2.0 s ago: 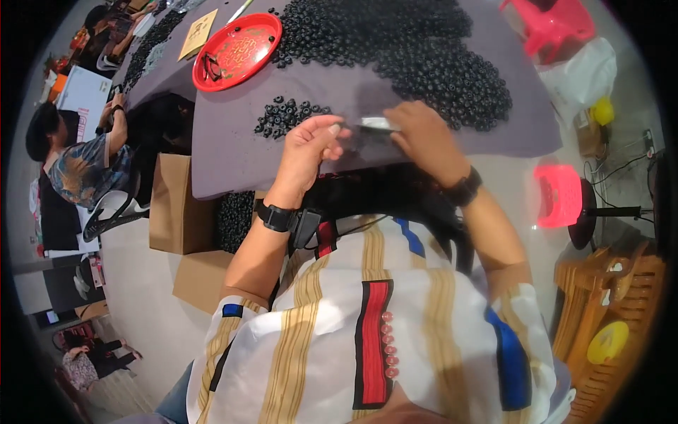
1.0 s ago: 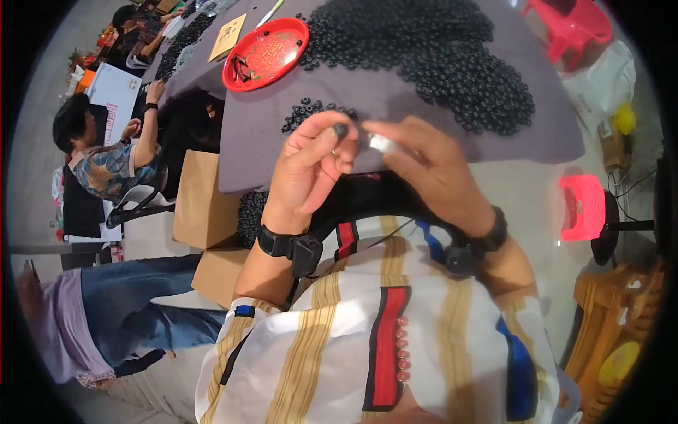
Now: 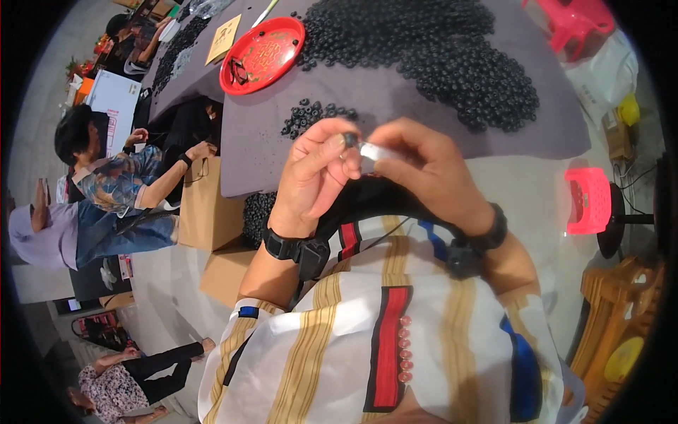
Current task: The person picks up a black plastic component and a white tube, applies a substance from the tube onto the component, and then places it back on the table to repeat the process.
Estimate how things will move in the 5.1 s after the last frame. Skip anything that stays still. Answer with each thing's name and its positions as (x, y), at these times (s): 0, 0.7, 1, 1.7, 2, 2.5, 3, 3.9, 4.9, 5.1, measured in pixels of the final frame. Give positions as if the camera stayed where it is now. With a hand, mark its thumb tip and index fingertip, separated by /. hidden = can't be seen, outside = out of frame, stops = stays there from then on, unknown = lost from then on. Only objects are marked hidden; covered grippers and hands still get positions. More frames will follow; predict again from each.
white and blue tube-shaped tool: (381, 155) (381, 164) (392, 161) (393, 164) (397, 169) (393, 171) (396, 164) (446, 142) (404, 140) (406, 140)
small black plastic component: (350, 139) (355, 150) (365, 151) (369, 152) (376, 151) (373, 157) (377, 158) hidden hidden hidden
left hand: (335, 137)/(349, 125) (346, 149)/(358, 117) (355, 149)/(369, 114) (358, 149)/(373, 121) (363, 148)/(378, 123) (360, 154)/(375, 132) (360, 151)/(371, 132) (349, 62)/(347, 57) (360, 108)/(371, 106) (365, 112)/(377, 107)
right hand: (382, 167)/(374, 147) (384, 173)/(366, 147) (394, 175)/(376, 149) (395, 182)/(379, 146) (399, 186)/(383, 150) (392, 186)/(376, 152) (400, 173)/(387, 146) (445, 152)/(436, 131) (405, 148)/(401, 115) (404, 150)/(399, 117)

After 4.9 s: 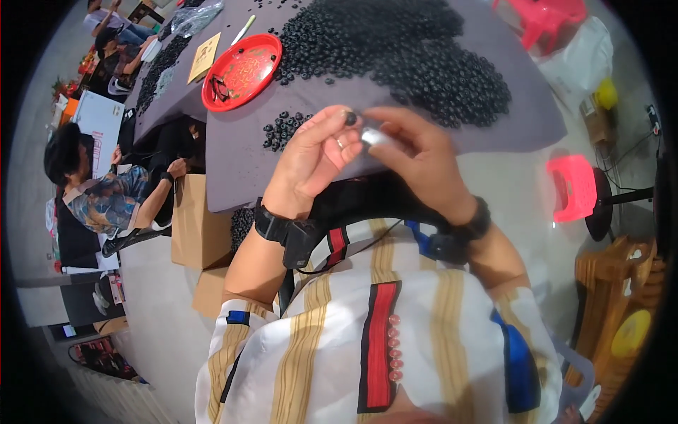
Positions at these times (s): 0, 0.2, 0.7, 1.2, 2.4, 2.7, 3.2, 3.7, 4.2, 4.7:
white and blue tube-shaped tool: (379, 140) (381, 140) (382, 147) (383, 140) (376, 160) (374, 167) (375, 165) (387, 152) (397, 152) (401, 143)
small black plastic component: (350, 118) (355, 122) (360, 132) (364, 130) (351, 147) (351, 159) (345, 166) hidden hidden hidden
left hand: (336, 114)/(346, 111) (341, 116)/(351, 111) (345, 126)/(357, 114) (349, 120)/(363, 110) (338, 136)/(353, 127) (341, 144)/(359, 127) (331, 153)/(348, 132) (265, 118)/(262, 121) (328, 80)/(328, 75) (329, 89)/(328, 85)
right hand: (380, 148)/(374, 117) (379, 149)/(373, 119) (382, 155)/(369, 127) (381, 143)/(367, 125) (375, 170)/(360, 144) (375, 175)/(358, 148) (379, 180)/(360, 156) (386, 160)/(376, 144) (396, 159)/(387, 143) (400, 151)/(392, 132)

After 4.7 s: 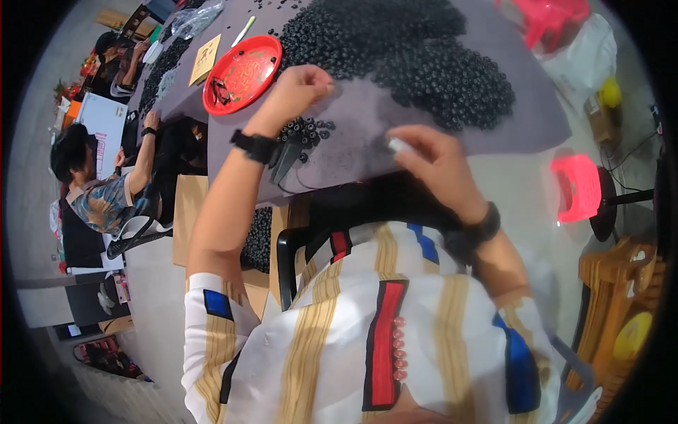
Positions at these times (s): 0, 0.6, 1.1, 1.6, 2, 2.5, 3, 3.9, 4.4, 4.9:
white and blue tube-shaped tool: (402, 147) (376, 150) (372, 157) (376, 156) (374, 159) (375, 163) (376, 163) (404, 144) (411, 145) (386, 137)
small black plastic component: (333, 87) (346, 130) (349, 141) (357, 149) (356, 148) (355, 147) (355, 148) hidden hidden hidden
left hand: (328, 91)/(327, 87) (333, 122)/(340, 122) (337, 130)/(344, 128) (343, 142)/(351, 130) (344, 139)/(354, 129) (343, 138)/(353, 130) (342, 141)/(351, 132) (275, 111)/(273, 114) (308, 80)/(303, 75) (331, 103)/(344, 101)
right hand: (400, 156)/(393, 136) (372, 163)/(366, 128) (368, 168)/(360, 134) (372, 168)/(363, 145) (372, 173)/(363, 143) (369, 174)/(362, 141) (372, 176)/(360, 146) (402, 154)/(394, 136) (408, 153)/(399, 137) (385, 148)/(380, 121)

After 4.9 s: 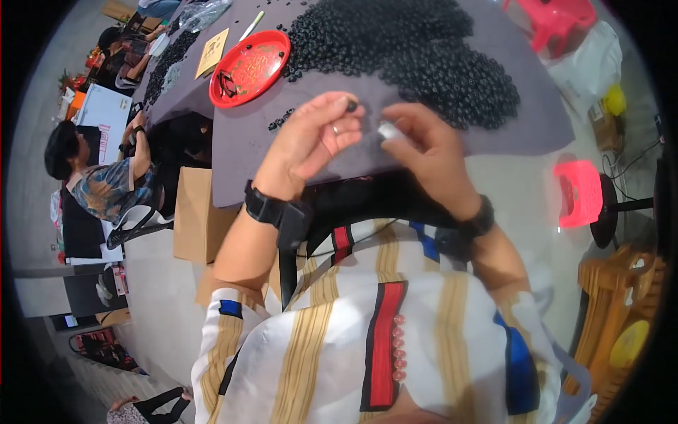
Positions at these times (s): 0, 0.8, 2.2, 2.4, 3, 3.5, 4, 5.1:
white and blue tube-shaped tool: (392, 134) (380, 157) (395, 141) (392, 144) (399, 147) (389, 142) (380, 143) (374, 165)
small black plastic component: (352, 105) (358, 140) (302, 134) (268, 139) hidden hidden hidden hidden
small black plastic component: hidden hidden hidden hidden hidden (346, 102) (349, 126) (353, 153)
left hand: (338, 98)/(352, 97) (344, 132)/(357, 125) (295, 130)/(296, 121) (261, 134)/(261, 131) (293, 78)/(292, 74) (333, 98)/(347, 90) (336, 120)/(353, 111) (342, 147)/(357, 119)
right hand: (391, 145)/(387, 118) (374, 169)/(367, 137) (385, 154)/(376, 134) (391, 151)/(382, 133) (397, 156)/(387, 138) (387, 151)/(379, 130) (375, 155)/(374, 134) (373, 172)/(357, 145)

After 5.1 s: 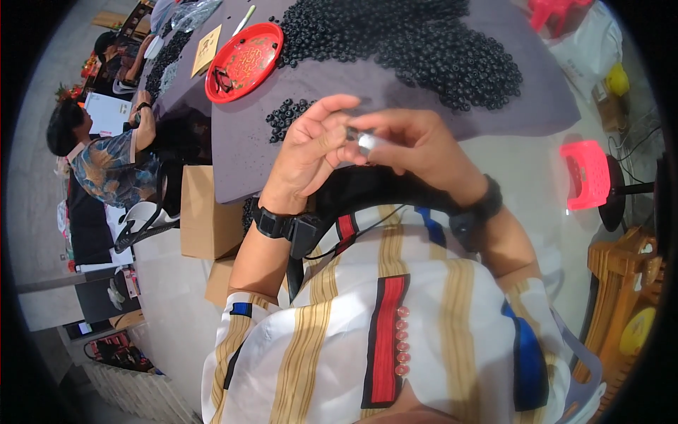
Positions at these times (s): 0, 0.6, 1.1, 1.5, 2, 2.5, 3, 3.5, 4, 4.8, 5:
white and blue tube-shaped tool: (373, 144) (380, 147) (389, 127) (417, 123) (424, 125) (469, 116) (451, 120) (379, 138) (383, 138) (386, 143) (387, 144)
small black plastic component: hidden hidden hidden hidden hidden hidden hidden (352, 120) (361, 124) (367, 125) (368, 129)
left hand: (339, 128)/(353, 99) (350, 129)/(366, 99) (338, 127)/(349, 106) (279, 99)/(275, 102) (311, 100)/(300, 96) (400, 77)/(402, 68) (395, 82)/(394, 77) (336, 112)/(348, 113) (347, 117)/(356, 114) (356, 115)/(370, 107) (356, 119)/(371, 112)
right hand: (373, 151)/(354, 125) (381, 158)/(362, 131) (392, 140)/(378, 122) (415, 129)/(404, 115) (425, 130)/(415, 117) (469, 119)/(462, 106) (448, 126)/(442, 110) (378, 149)/(369, 119) (378, 150)/(371, 119) (383, 154)/(373, 124) (384, 156)/(373, 127)

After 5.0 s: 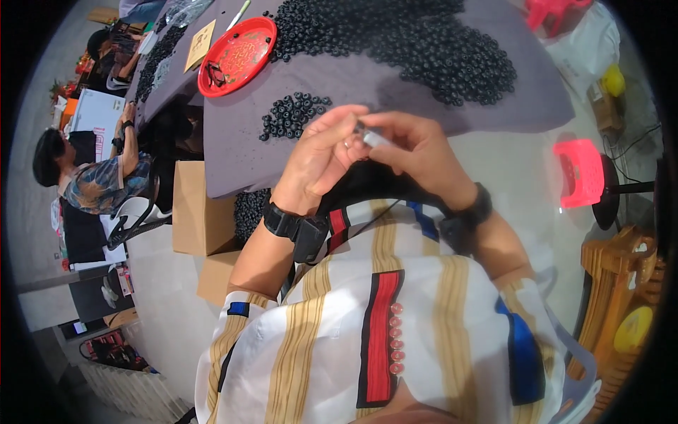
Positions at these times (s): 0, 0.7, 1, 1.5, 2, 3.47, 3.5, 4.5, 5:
white and blue tube-shaped tool: (378, 141) (379, 142) (382, 137) (440, 114) (446, 115) (383, 133) (383, 133) (400, 121) (452, 110)
left hand: (347, 116)/(362, 109) (350, 115)/(365, 109) (353, 118)/(368, 112) (316, 96)/(316, 88) (401, 78)/(401, 73) (352, 109)/(369, 97) (352, 110)/(369, 97) (344, 113)/(354, 102) (361, 66)/(363, 59)
right hand: (375, 153)/(365, 123) (376, 154)/(366, 125) (376, 146)/(367, 123) (438, 121)/(430, 104) (443, 122)/(435, 106) (379, 144)/(368, 108) (378, 144)/(367, 110) (397, 133)/(387, 108) (449, 116)/(442, 98)

